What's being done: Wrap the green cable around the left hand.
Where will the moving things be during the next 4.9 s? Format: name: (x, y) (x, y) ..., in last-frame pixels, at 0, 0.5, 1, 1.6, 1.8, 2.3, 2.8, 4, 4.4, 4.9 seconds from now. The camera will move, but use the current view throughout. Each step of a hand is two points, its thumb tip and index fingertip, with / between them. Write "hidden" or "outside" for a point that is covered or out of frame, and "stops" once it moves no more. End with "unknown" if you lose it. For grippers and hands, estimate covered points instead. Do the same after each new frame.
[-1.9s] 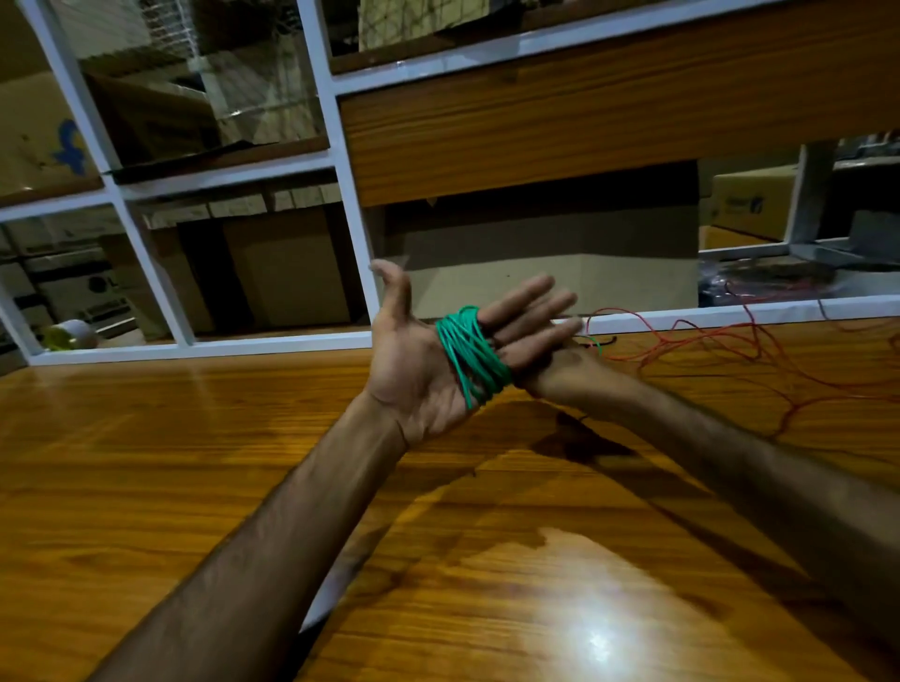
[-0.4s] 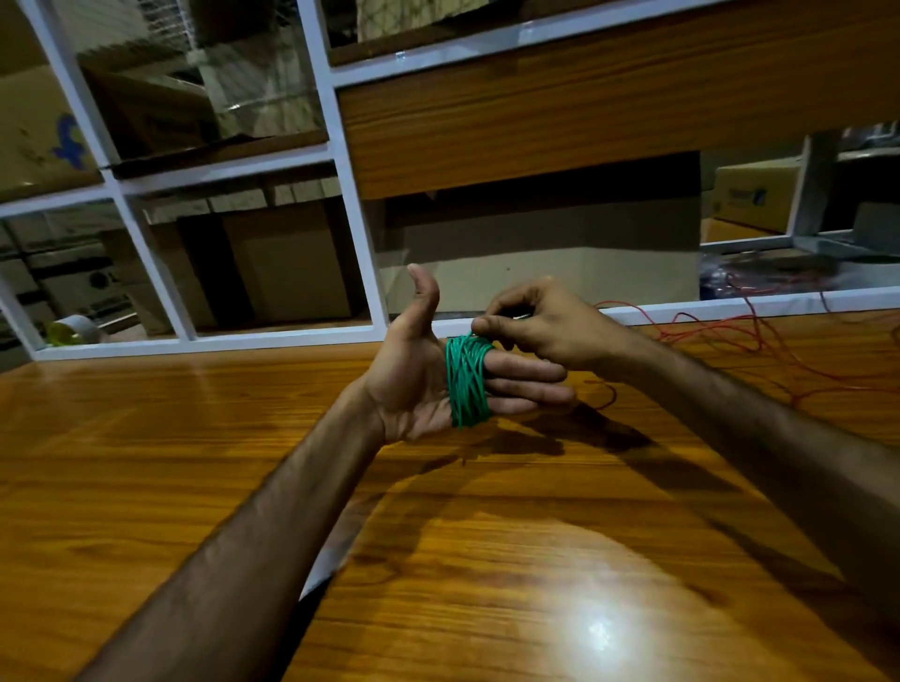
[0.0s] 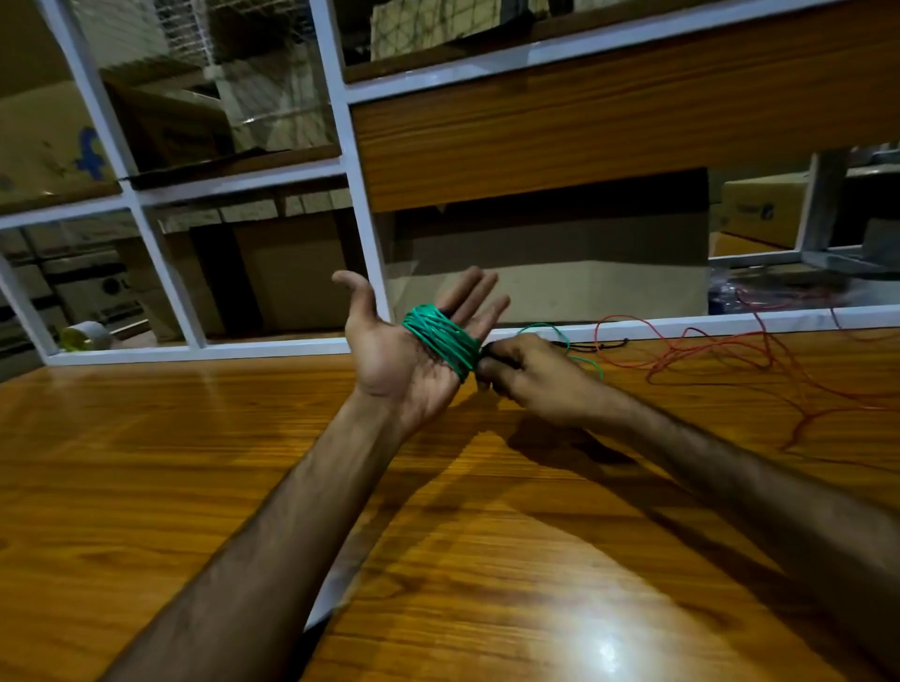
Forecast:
green cable: (443, 339) (393, 342) (466, 392) (462, 351) (411, 333) (411, 347) (468, 390) (402, 343) (444, 395) (462, 400)
left hand: (352, 258)/(488, 276) (347, 279)/(394, 290) (468, 303)/(523, 353) (374, 253)/(534, 288) (323, 267)/(439, 276) (390, 281)/(413, 287) (445, 283)/(542, 365) (365, 263)/(401, 285) (443, 292)/(505, 396) (437, 280)/(554, 389)
right hand: (482, 364)/(486, 390) (448, 358)/(454, 381) (463, 344)/(470, 350) (502, 370)/(481, 370) (459, 367)/(474, 399) (447, 370)/(448, 385) (478, 335)/(484, 345) (448, 371)/(454, 395) (453, 357)/(457, 371) (478, 338)/(474, 348)

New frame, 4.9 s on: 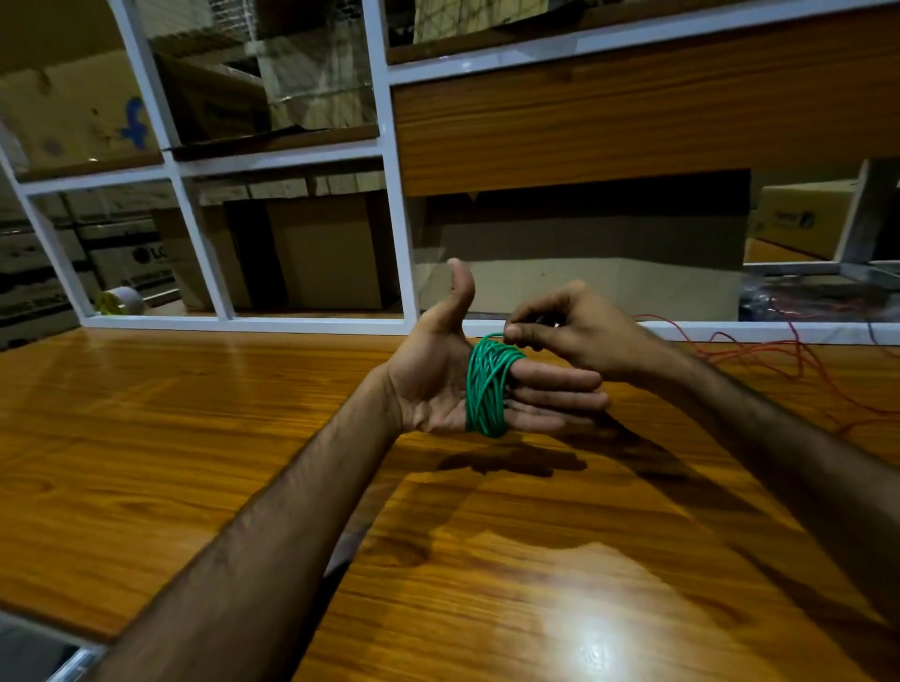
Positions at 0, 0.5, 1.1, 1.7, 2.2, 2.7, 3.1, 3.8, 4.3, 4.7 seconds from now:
green cable: (488, 385) (470, 348) (445, 333) (445, 338) (450, 337) (449, 348) (454, 348) (483, 351) (504, 346) (505, 348)
left hand: (474, 265)/(581, 382) (434, 244)/(555, 309) (465, 270)/(484, 331) (458, 277)/(475, 350) (471, 279)/(513, 325) (471, 285)/(509, 343) (480, 295)/(524, 334) (463, 288)/(490, 326) (477, 295)/(492, 321) (473, 297)/(488, 319)
right hand: (507, 327)/(503, 335) (512, 346)/(492, 330) (501, 308)/(465, 339) (491, 335)/(476, 327) (490, 327)/(482, 319) (493, 339)/(483, 335) (495, 341)/(496, 336) (512, 334)/(509, 331) (527, 327)/(525, 322) (527, 331)/(525, 323)

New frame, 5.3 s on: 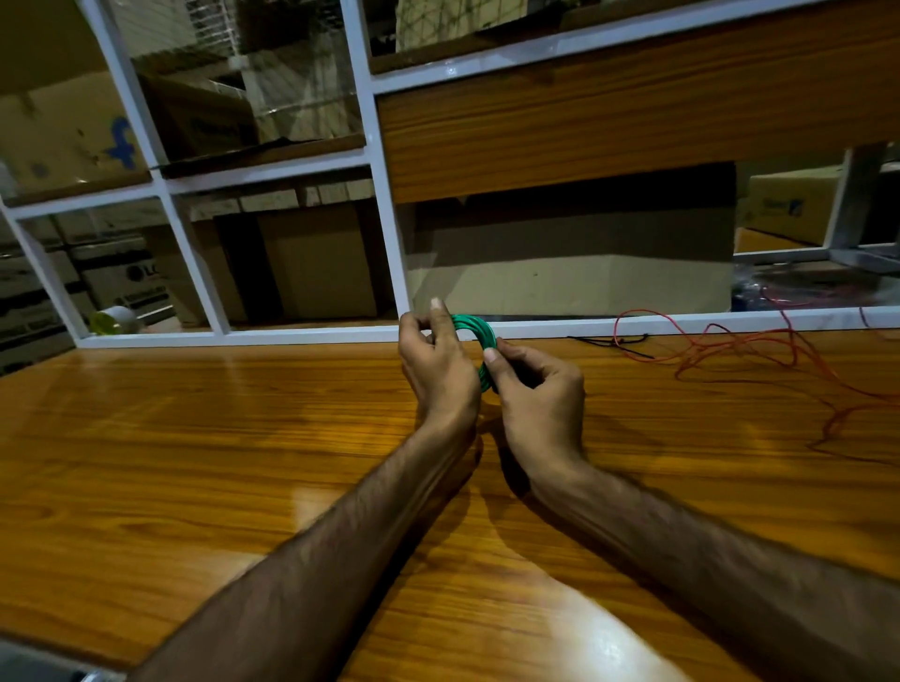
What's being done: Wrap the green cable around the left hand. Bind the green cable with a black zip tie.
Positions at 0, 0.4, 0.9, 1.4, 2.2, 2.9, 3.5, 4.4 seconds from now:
green cable: (478, 346) (475, 342) (469, 350) (483, 366) (512, 372) (504, 370) stops
black zip tie: (613, 340) (613, 340) (613, 340) (613, 340) (580, 335) (563, 302) (518, 268) (583, 333)
black zip tie: (609, 346) (609, 346) (609, 346) (609, 346) (583, 340) (583, 324) (558, 314) (545, 354)
left hand: (431, 297)/(445, 322) (427, 291)/(438, 314) (429, 296)/(435, 317) (456, 306)/(461, 327) (484, 310)/(487, 330) (475, 305)/(481, 330) (466, 307)/(472, 329) (472, 305)/(480, 330)
right hand: (493, 352)/(497, 338) (499, 348)/(500, 334) (542, 335)/(528, 332) (614, 328)/(610, 320) (599, 340)/(605, 336) (574, 301)/(574, 304) (536, 272)/(537, 268) (600, 349)/(599, 334)

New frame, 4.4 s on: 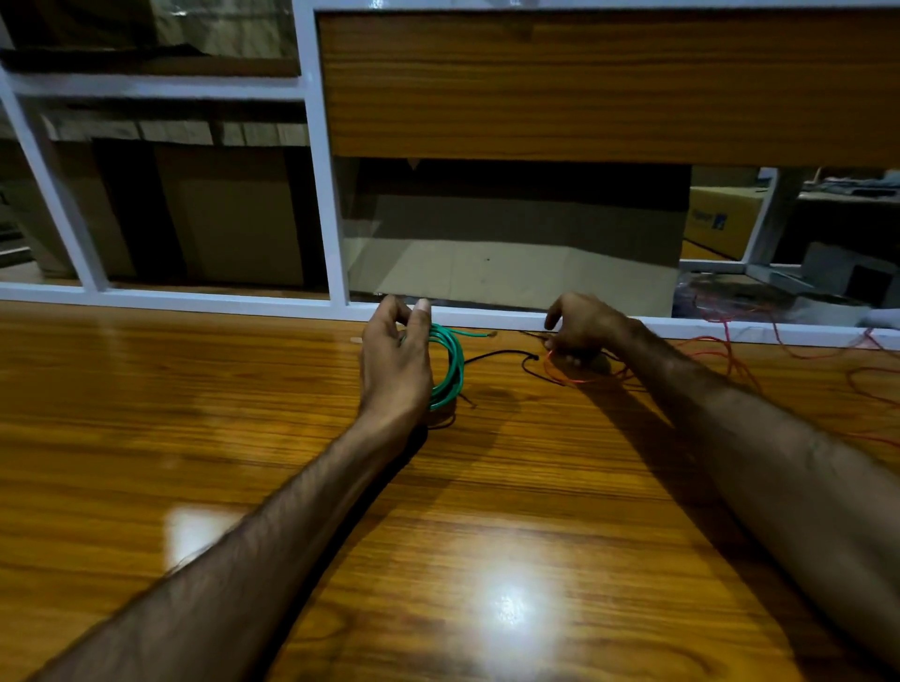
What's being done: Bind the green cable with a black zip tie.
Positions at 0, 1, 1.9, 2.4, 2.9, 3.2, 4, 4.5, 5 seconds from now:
green cable: (449, 366) (430, 361) (438, 358) (443, 359) (461, 358) (474, 358) (484, 380) (482, 391) (477, 379)
black zip tie: (543, 333) (529, 225) hidden (450, 388) (485, 389) (493, 395) (544, 378) (510, 382) (502, 351)
left hand: (420, 289)/(427, 320) (399, 286)/(406, 314) (402, 293)/(407, 320) (403, 290)/(408, 319) (430, 292)/(437, 323) (443, 295)/(451, 327) (456, 297)/(468, 332) (459, 335)/(479, 351) (455, 326)/(466, 342)
right hand: (547, 346)/(547, 330) (517, 281)/(502, 263) (469, 348)/(463, 341) (460, 368)/(464, 350) (460, 362)/(473, 346) (466, 363)/(468, 342) (484, 355)/(483, 331) (484, 357)/(477, 336) (478, 338)/(484, 328)

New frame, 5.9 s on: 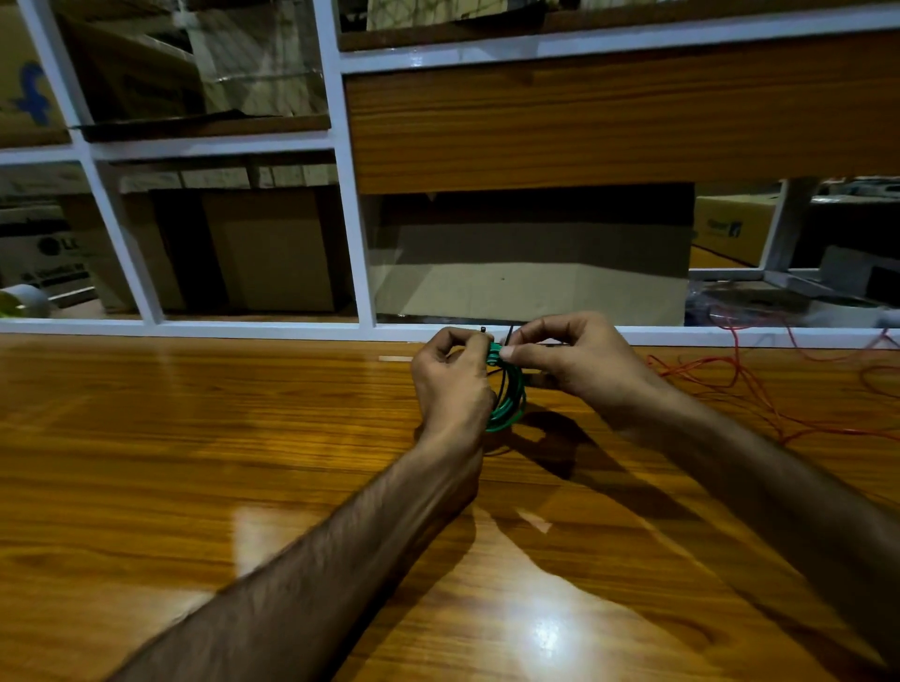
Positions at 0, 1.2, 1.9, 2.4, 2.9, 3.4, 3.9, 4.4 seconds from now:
black zip tie: (503, 352) (508, 356) (513, 364) stops
left hand: (481, 338)/(491, 346) (490, 332)/(498, 341) (491, 335)/(504, 343) (498, 337)/(510, 344) (495, 337)/(509, 340) (499, 340)/(509, 342) (486, 337)/(508, 342) (498, 339)/(506, 346)
right hand: (505, 351)/(506, 351) (508, 351)/(511, 353) (516, 345)/(522, 340) (515, 345)/(515, 339) (515, 348)/(513, 341) (515, 350)/(532, 339) (509, 352)/(523, 341) (514, 353)/(520, 341)

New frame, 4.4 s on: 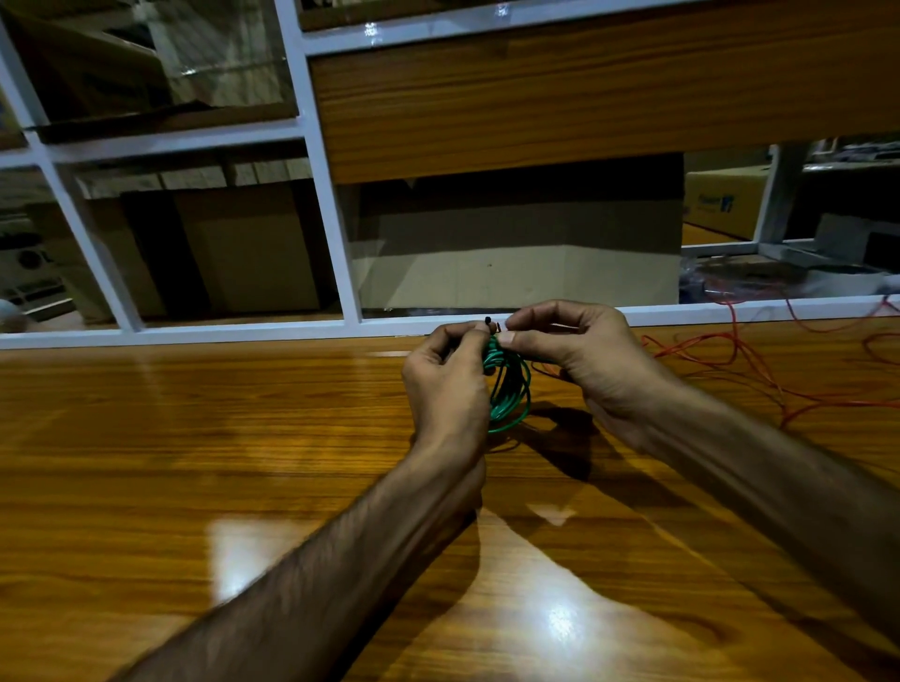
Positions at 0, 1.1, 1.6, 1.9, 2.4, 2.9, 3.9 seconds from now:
black zip tie: (502, 352) (516, 351) (519, 354) stops
left hand: (483, 327)/(491, 333) (500, 330)/(514, 330) (502, 335)/(515, 331) (503, 335)/(512, 331) (510, 333)/(521, 329) (507, 332)/(519, 325) (504, 333)/(513, 325)
right hand: (499, 340)/(506, 327) (508, 336)/(542, 327) (512, 342)/(552, 338) (514, 343)/(550, 345) (520, 346)/(519, 344) (518, 349)/(522, 346) (514, 337)/(563, 337)

